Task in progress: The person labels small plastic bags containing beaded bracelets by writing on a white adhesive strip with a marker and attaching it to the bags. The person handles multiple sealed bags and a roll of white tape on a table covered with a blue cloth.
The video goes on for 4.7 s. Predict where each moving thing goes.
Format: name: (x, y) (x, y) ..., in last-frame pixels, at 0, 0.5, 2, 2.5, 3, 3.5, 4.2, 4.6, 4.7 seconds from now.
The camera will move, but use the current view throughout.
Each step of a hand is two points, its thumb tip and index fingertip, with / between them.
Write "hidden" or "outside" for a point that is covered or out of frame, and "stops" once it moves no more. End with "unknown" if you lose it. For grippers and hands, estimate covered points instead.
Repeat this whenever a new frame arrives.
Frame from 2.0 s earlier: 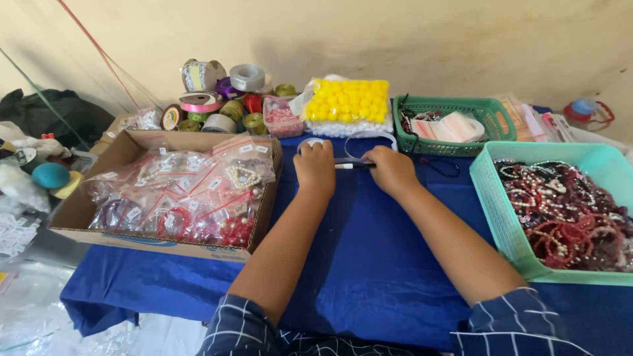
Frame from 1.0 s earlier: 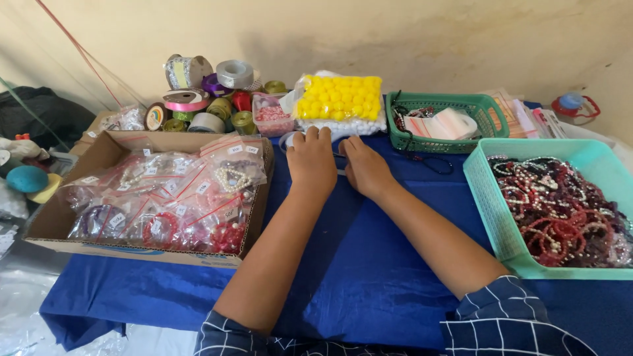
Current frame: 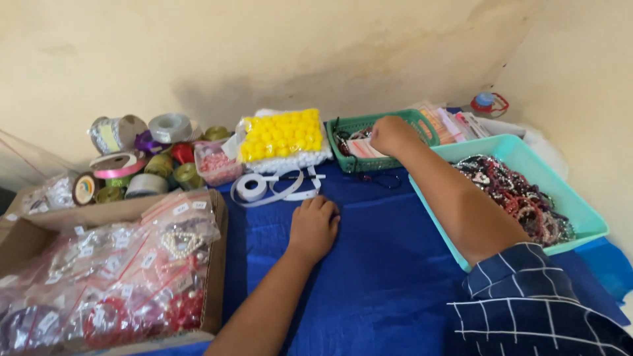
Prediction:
small clear zip bag: hidden (372, 149) (340, 204) (313, 209) (317, 209) (325, 212) (331, 207) (341, 219) (339, 219)
left hand: (338, 219)/(334, 213) (337, 219)/(334, 212) (344, 206)/(336, 206) (331, 227)/(331, 227) (332, 227)/(332, 225) (333, 223)/(330, 225) (328, 216)/(311, 192) (334, 225)/(334, 223) (335, 226)/(333, 227)
right hand: (375, 141)/(376, 140) (365, 150)/(374, 153) (346, 210)/(346, 204) (335, 230)/(335, 224) (340, 226)/(337, 223) (356, 216)/(354, 217) (358, 214)/(348, 215) (360, 213)/(348, 212) (355, 216)/(346, 213)

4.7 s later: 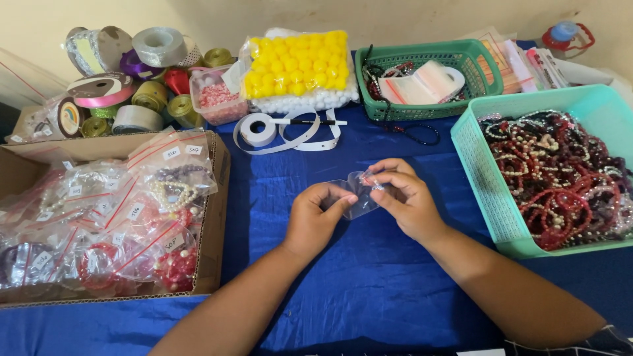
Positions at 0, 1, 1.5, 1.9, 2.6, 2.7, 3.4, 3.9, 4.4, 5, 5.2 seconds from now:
small clear zip bag: (358, 193) (358, 189) (357, 187) (349, 179) (360, 203) (360, 206) (352, 204) stops
dark red beaded bracelet: hidden hidden hidden hidden hidden hidden hidden (583, 143) (589, 124) (602, 96) (548, 112)
left hand: (353, 201)/(351, 200) (340, 187)/(334, 197) (341, 185)/(336, 197) (352, 196)/(334, 160) (377, 219)/(365, 176) stops
right hand: (378, 191)/(367, 186) (384, 179)/(376, 182) (388, 174)/(378, 169) (379, 183)/(371, 176) (405, 199)/(408, 180) (461, 179)/(464, 161) (576, 141)/(578, 140) (581, 124)/(577, 129) (619, 97)/(581, 106) (609, 71)/(605, 74) (556, 74)/(547, 67)

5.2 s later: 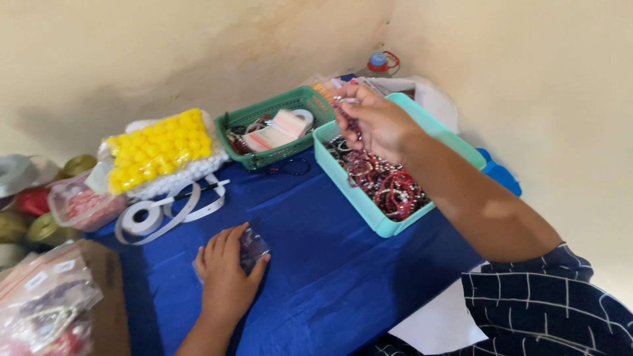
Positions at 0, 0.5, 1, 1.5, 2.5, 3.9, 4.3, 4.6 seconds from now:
small clear zip bag: (240, 251) (226, 250) (196, 264) (196, 262) (216, 252) (229, 256) (230, 250) (228, 246)
dark red beaded bracelet: (354, 131) (262, 220) (257, 230) (254, 235) (276, 218) (247, 253) (252, 240) (245, 237)
left hand: (266, 260)/(244, 225) (257, 256)/(219, 219) (250, 263)/(244, 241) (248, 257)/(243, 241) (251, 258)/(213, 225) (266, 269)/(238, 224) (252, 253)/(228, 219) (251, 252)/(220, 222)
right hand: (345, 103)/(338, 99) (257, 187)/(248, 182) (263, 207)/(266, 204) (262, 260)/(266, 248) (272, 200)/(263, 205) (255, 252)/(254, 247) (260, 226)/(252, 209) (259, 232)/(255, 222)

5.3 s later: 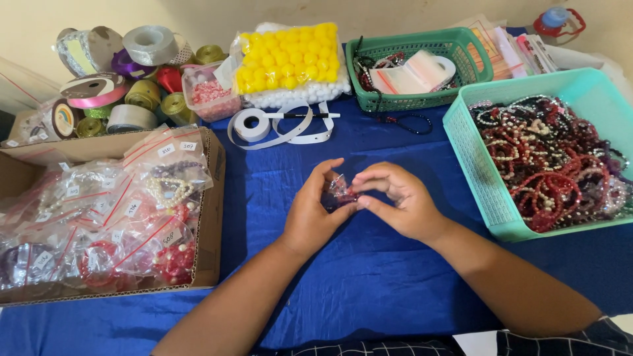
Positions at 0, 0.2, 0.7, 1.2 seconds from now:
left hand: (362, 206)/(341, 161) (356, 204)/(339, 160) (358, 203)/(337, 156) (357, 204)/(358, 181)
right hand: (364, 202)/(361, 181) (356, 203)/(357, 183) (364, 191)/(363, 189) (370, 181)/(370, 158)

